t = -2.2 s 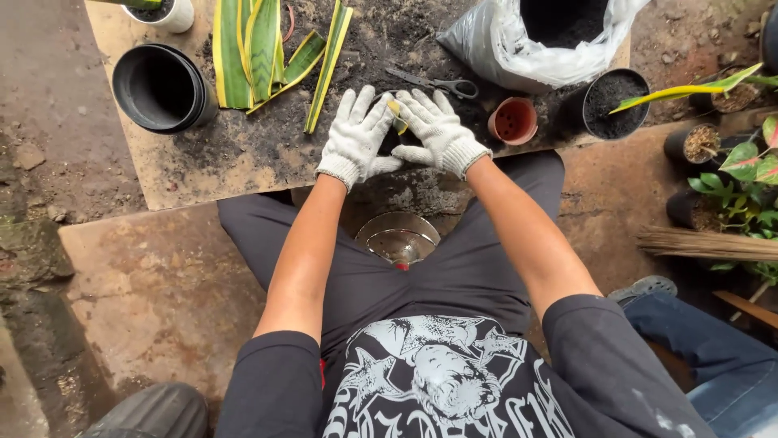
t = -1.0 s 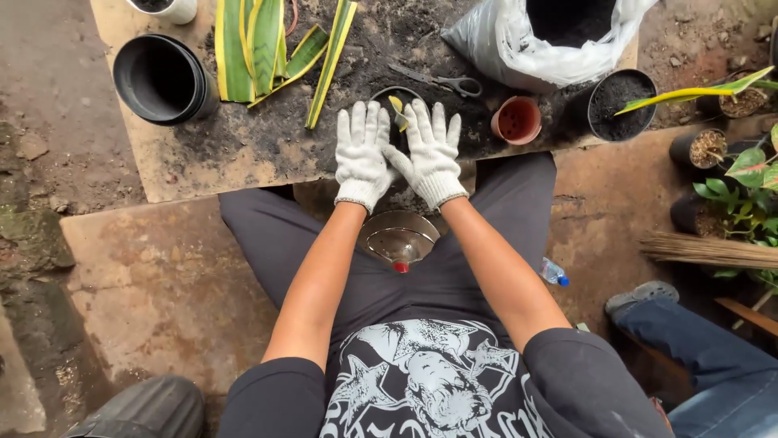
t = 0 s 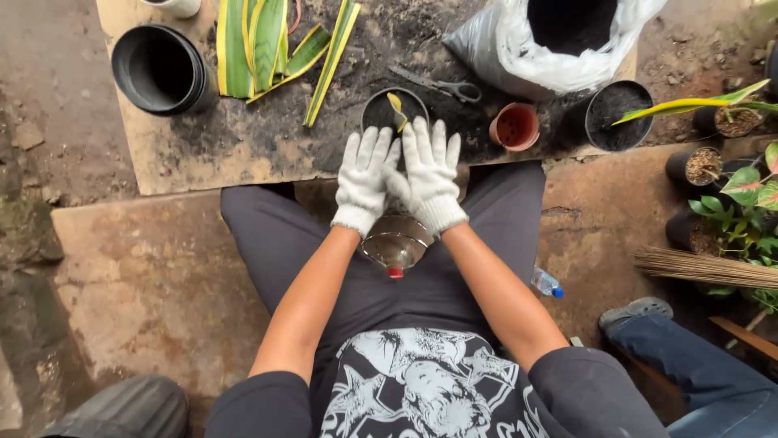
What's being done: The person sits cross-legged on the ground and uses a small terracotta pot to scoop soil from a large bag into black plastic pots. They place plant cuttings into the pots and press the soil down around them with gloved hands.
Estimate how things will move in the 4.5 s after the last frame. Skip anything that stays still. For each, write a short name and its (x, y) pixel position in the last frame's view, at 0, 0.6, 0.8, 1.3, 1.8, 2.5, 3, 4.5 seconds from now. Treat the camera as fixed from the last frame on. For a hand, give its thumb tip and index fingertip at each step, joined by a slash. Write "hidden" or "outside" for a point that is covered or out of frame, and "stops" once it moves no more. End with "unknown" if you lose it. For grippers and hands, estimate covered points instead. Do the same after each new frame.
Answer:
left hand: (397, 171)/(399, 137) (405, 182)/(397, 138) (393, 168)/(393, 131) (405, 144)/(398, 145) (386, 162)/(382, 130) (399, 155)/(388, 115) (400, 174)/(402, 104) (383, 160)/(389, 123)
right hand: (384, 170)/(409, 125) (384, 165)/(412, 120) (390, 170)/(409, 130) (406, 176)/(408, 143) (414, 173)/(413, 135) (408, 166)/(404, 109) (411, 177)/(406, 115) (389, 169)/(418, 127)

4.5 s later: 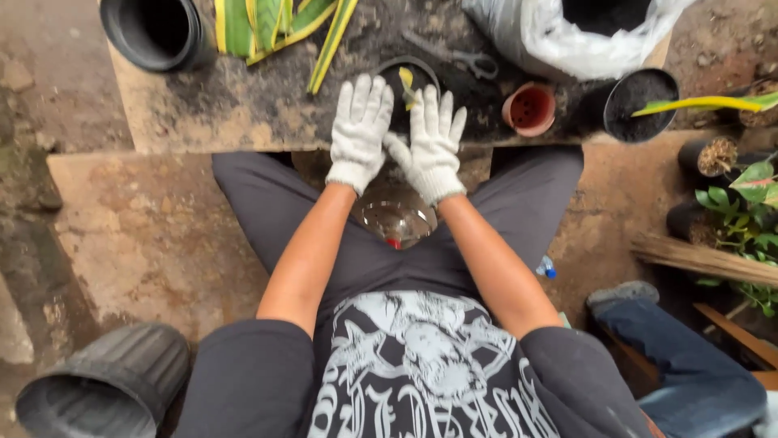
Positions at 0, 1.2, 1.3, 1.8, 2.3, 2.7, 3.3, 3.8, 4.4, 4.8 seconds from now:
black pot with snake plant cutting: (405, 89) (405, 89) (405, 89) (405, 89) (405, 89) (405, 89) (405, 89) (405, 89) (393, 97) (338, 116)
left hand: (381, 132)/(390, 92) (391, 132)/(393, 110) (390, 131)/(393, 111) (389, 128)/(392, 127) (387, 136)/(381, 99) (388, 135)/(386, 104) (393, 127)/(386, 118) (394, 144)/(364, 93) (397, 108)/(357, 63) (322, 117)/(314, 93)
right hand: (387, 142)/(420, 98) (407, 140)/(418, 92) (407, 142)/(417, 93) (414, 140)/(408, 72) (394, 160)/(399, 117) (392, 160)/(398, 118) (395, 162)/(399, 119) (403, 151)/(410, 96) (417, 103)/(429, 82) (364, 117)/(371, 90)

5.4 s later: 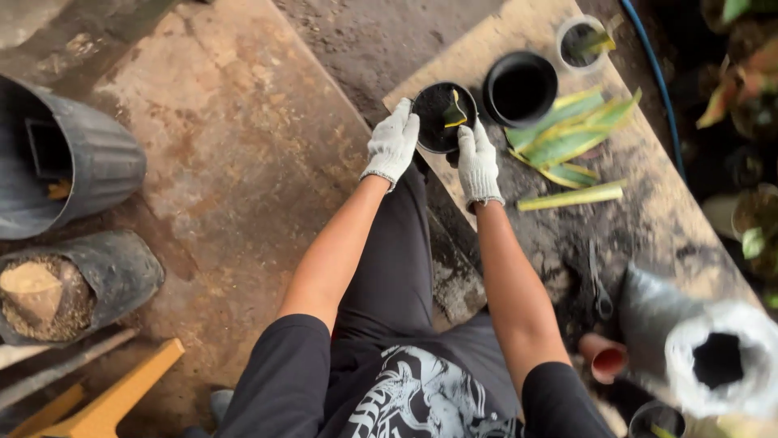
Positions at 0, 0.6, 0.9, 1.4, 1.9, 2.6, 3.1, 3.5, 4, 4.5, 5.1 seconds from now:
black pot with snake plant cutting: (444, 117) (422, 97) (443, 82) stops
black plastic pot without a plant: (520, 89) (520, 89) (520, 89) (526, 81) (526, 90) (544, 82) (575, 186) (537, 234) (531, 235) (529, 233) (538, 257)
small terracotta pot: (604, 358) (604, 358) (604, 358) (604, 358) (604, 358) (604, 358) (604, 358) (604, 358) (604, 358) (604, 358) (556, 333)
black-handled scissors: (596, 280) (596, 280) (596, 280) (596, 280) (596, 280) (596, 280) (596, 280) (596, 280) (568, 261) (603, 264) (615, 274)
left hand: (415, 115)/(407, 99) (399, 99)/(383, 86) (436, 130)/(425, 116) (506, 110)/(507, 109) (483, 105)/(487, 108) (506, 100)/(508, 103) (538, 214)/(559, 149) (517, 259)/(532, 199) (521, 261)/(531, 194) (517, 261)/(530, 193) (534, 236)/(536, 227)
right hand: (461, 126)/(468, 113) (437, 114)/(453, 107) (485, 138)/(513, 111) (532, 125)/(528, 105) (533, 131)/(530, 116) (552, 121)/(547, 107) (575, 221)/(568, 207) (526, 268)/(538, 251) (559, 283)/(568, 269) (579, 288)/(591, 277) (562, 340)/(563, 345)

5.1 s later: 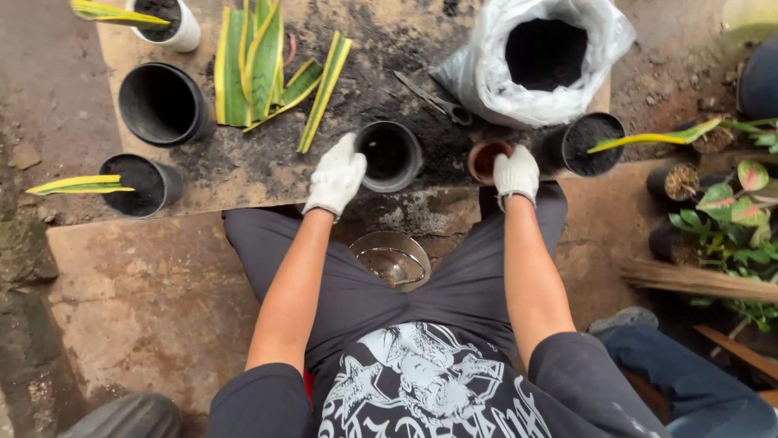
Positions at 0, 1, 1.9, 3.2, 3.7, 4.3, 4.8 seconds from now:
black plastic pot without a plant: (388, 156) (385, 158) (392, 153) (389, 145) (395, 149) (405, 147) (410, 144)
small terracotta pot: (490, 162) (463, 162) (441, 165) (430, 169) (451, 153) (559, 62) (537, 75)
left hand: (357, 157)/(358, 142) (355, 158)/(358, 149) (375, 161)/(367, 153) (373, 161)/(352, 138) (377, 160)/(363, 138) (381, 156)/(365, 135) (388, 154)/(367, 133)
right hand: (502, 158)/(510, 157) (474, 159)/(501, 139) (449, 158)/(465, 139) (440, 162)/(452, 141) (471, 142)/(477, 123) (552, 71)/(584, 27) (522, 93)/(555, 41)

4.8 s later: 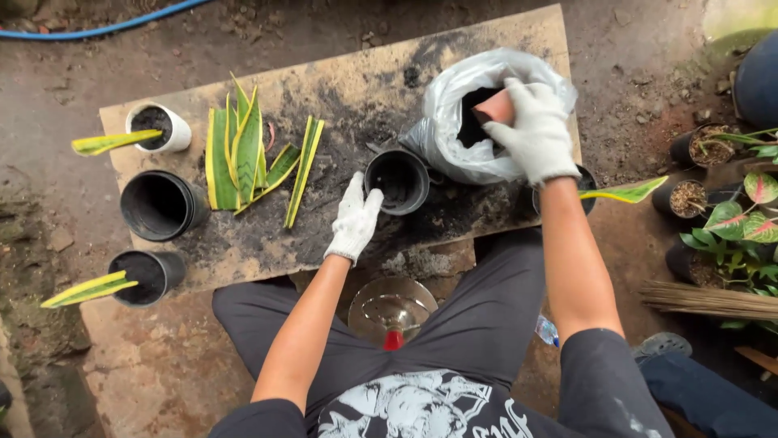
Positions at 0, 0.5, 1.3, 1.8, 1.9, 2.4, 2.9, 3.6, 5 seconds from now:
black plastic pot without a plant: (396, 181) (398, 184) (394, 190) (379, 215) (376, 216) (376, 218) (378, 222) (377, 213) (376, 216)
small terracotta pot: (496, 109) (486, 117) (488, 122) (496, 135) (484, 147) (411, 208) (404, 219) (402, 195) (397, 196)
left hand: (375, 194)/(358, 176) (377, 196)/(359, 177) (369, 203)/(355, 182) (353, 228)/(341, 206) (354, 228)/(342, 208) (364, 236)/(339, 205) (376, 252)/(347, 209) (378, 244)/(347, 203) (375, 240)/(343, 206)
right hand: (489, 125)/(512, 76) (478, 134)/(493, 92) (498, 116)/(510, 95) (521, 133)/(511, 104) (505, 144)/(497, 112) (415, 202)/(418, 171) (402, 211)/(408, 178) (404, 194)/(417, 159) (396, 208)/(410, 166)

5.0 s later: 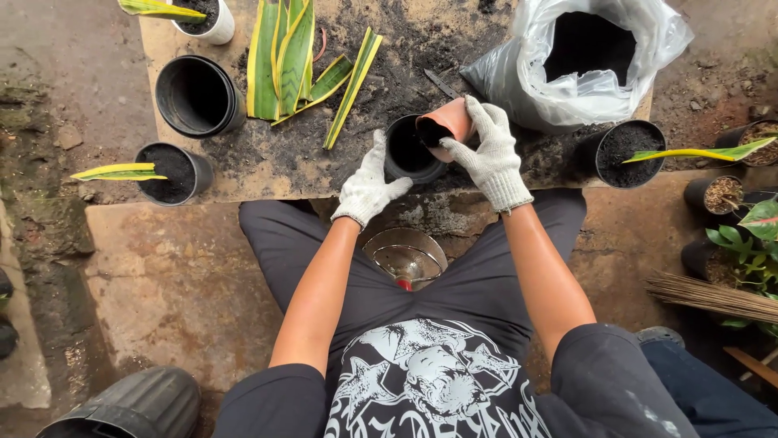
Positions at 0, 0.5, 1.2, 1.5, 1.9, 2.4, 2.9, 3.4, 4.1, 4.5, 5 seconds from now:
small terracotta pot: (445, 127) (444, 121) (453, 130) (451, 117) (444, 120) (442, 136) (438, 133) stops
right hand: (441, 139)/(466, 95) (437, 140)/(462, 99) (449, 154)/(470, 109) (450, 147)/(467, 96) (443, 149)/(458, 97) (438, 164)/(454, 115) (436, 165)/(452, 114) (437, 169)/(456, 118) (429, 170)/(444, 108) (427, 169)/(445, 111) (430, 173)/(443, 115)

